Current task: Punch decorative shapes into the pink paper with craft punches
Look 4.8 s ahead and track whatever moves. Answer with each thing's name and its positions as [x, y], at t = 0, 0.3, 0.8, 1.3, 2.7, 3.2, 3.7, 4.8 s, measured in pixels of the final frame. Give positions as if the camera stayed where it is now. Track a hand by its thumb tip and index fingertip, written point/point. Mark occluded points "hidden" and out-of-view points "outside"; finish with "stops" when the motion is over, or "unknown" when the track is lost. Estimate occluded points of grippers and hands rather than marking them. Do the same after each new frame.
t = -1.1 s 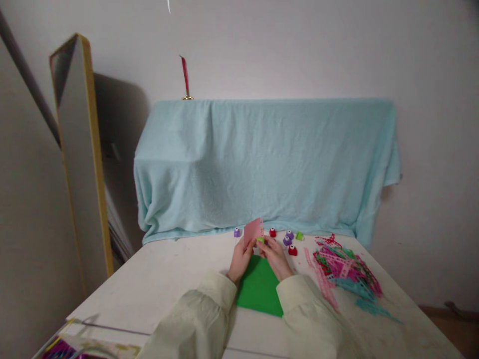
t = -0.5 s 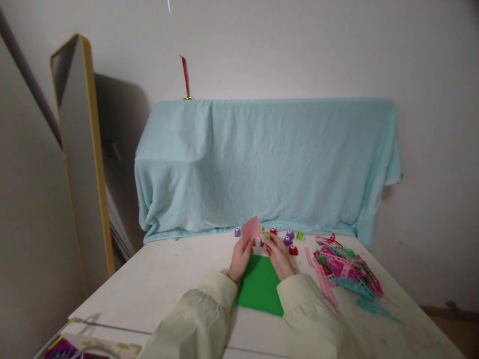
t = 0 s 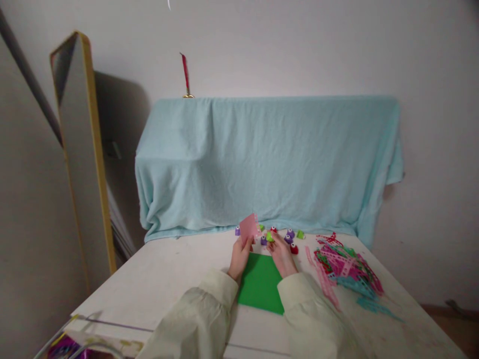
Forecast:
green craft punch: [269, 237] [266, 239] [265, 244] [267, 247] stops
light purple craft punch: [290, 234] [290, 234] [290, 234] [290, 234] [290, 231] [278, 230] [270, 237] [266, 239]
right hand: [272, 235]/[271, 234] [269, 237]/[267, 236] [261, 245]/[262, 243] [261, 246]/[262, 244] [286, 232]/[289, 232] [277, 234]/[283, 230] [267, 240]/[268, 231] [271, 235]/[268, 231]

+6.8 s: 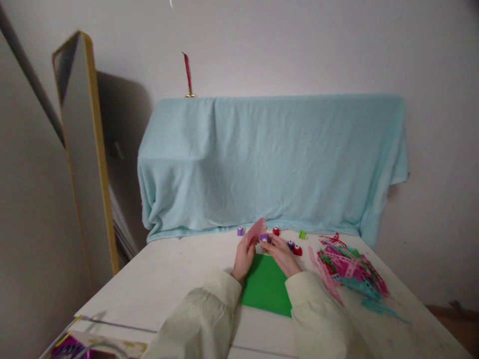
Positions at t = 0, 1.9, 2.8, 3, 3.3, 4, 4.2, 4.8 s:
left hand: [257, 241]/[260, 235] [255, 239]/[257, 248] [256, 239]/[259, 246] [256, 239]/[258, 245] [254, 238]/[256, 244] [256, 238]/[258, 240] [258, 240]/[259, 239] [257, 239]/[259, 248]
right hand: [264, 244]/[263, 236] [273, 236]/[270, 236] [270, 237]/[267, 234] [271, 237]/[268, 232] [266, 241]/[265, 236] [263, 244]/[261, 240] stops

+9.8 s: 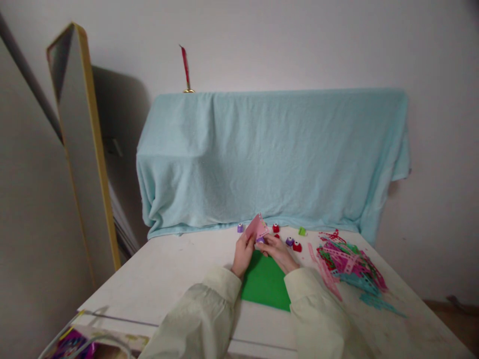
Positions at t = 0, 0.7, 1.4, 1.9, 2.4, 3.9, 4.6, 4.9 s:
left hand: [255, 235]/[257, 229] [257, 235]/[259, 239] [257, 236]/[257, 239] [255, 235]/[258, 243] [256, 236]/[259, 243] stops

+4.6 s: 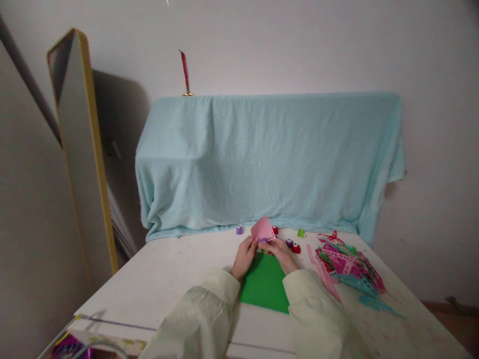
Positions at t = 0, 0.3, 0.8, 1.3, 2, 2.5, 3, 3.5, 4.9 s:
pink paper square: [262, 229] [261, 229] [256, 225] [254, 224] [251, 223] [252, 224] [251, 224] [256, 227] [258, 230]
light purple craft punch: [263, 241] [262, 240] [260, 241] [266, 238] [275, 243] [275, 245] [273, 247] stops
right hand: [262, 244]/[261, 244] [261, 244]/[260, 244] [260, 245]/[258, 242] [267, 239]/[263, 235] [273, 237]/[270, 240] [273, 239]/[265, 232] [269, 241]/[262, 234] [267, 244]/[264, 242] [269, 239]/[268, 245]

